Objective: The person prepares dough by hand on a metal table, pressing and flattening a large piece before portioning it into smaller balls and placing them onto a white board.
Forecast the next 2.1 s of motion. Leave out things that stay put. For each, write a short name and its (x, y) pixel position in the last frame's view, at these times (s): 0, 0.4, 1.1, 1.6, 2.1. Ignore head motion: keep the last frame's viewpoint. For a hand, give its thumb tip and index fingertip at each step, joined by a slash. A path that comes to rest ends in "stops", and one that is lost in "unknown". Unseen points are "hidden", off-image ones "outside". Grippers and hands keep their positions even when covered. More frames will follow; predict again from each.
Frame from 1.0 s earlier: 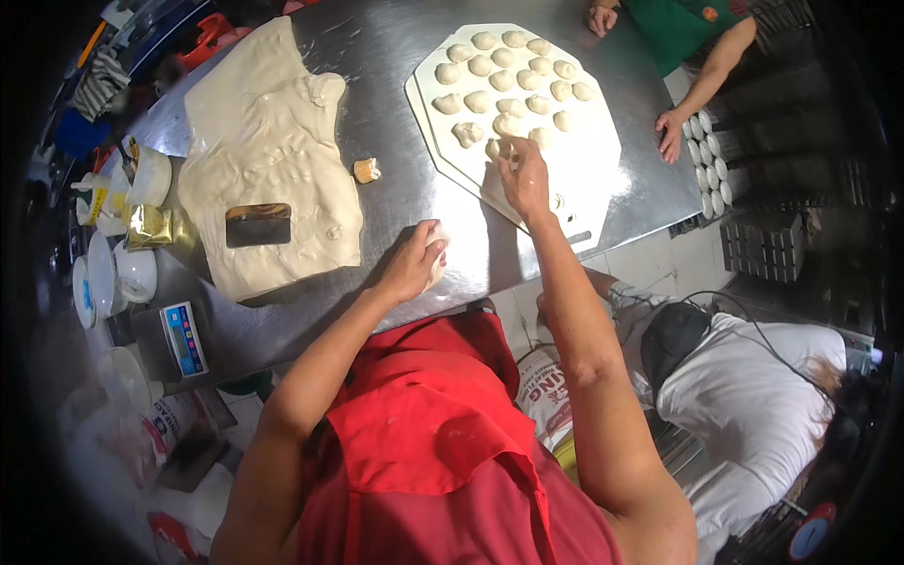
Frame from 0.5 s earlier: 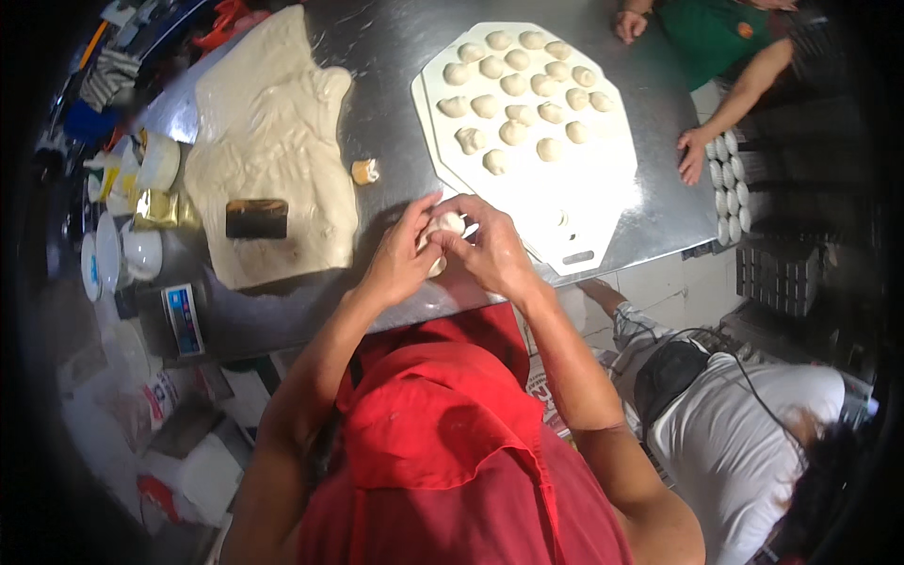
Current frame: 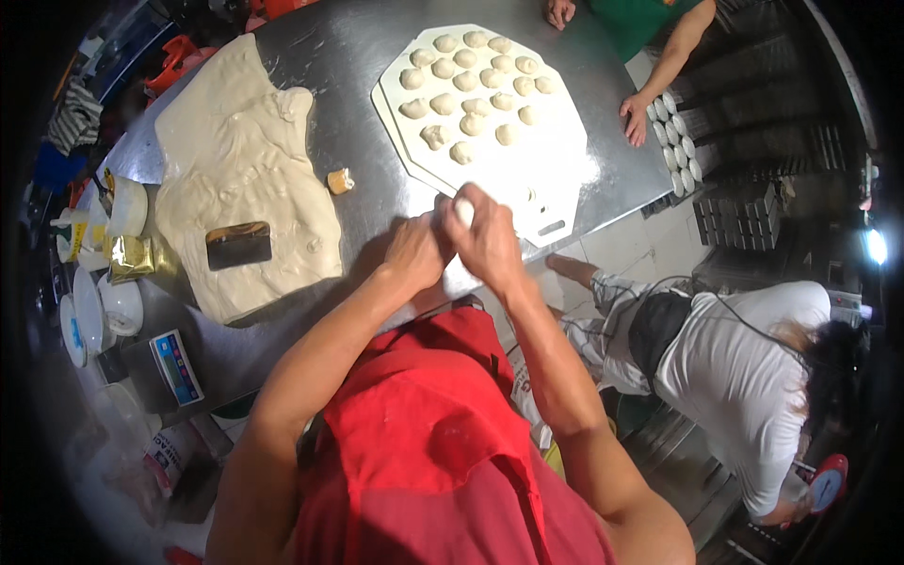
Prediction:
hand-sized strip of dough: (441, 240) (431, 245) (433, 236) (435, 230) (462, 204)
small dough ball: (463, 212) (495, 160) stops
small dough ball: hidden hidden (490, 214) (533, 152) (533, 152)
left hand: (446, 231)/(436, 226) (435, 227)/(437, 205) (469, 242)/(460, 236) (439, 227)/(432, 197) (462, 230)/(469, 224)
right hand: (444, 205)/(459, 211) (494, 166)/(498, 155) (467, 211)/(477, 218) (521, 163)/(526, 152) (473, 202)/(471, 188)

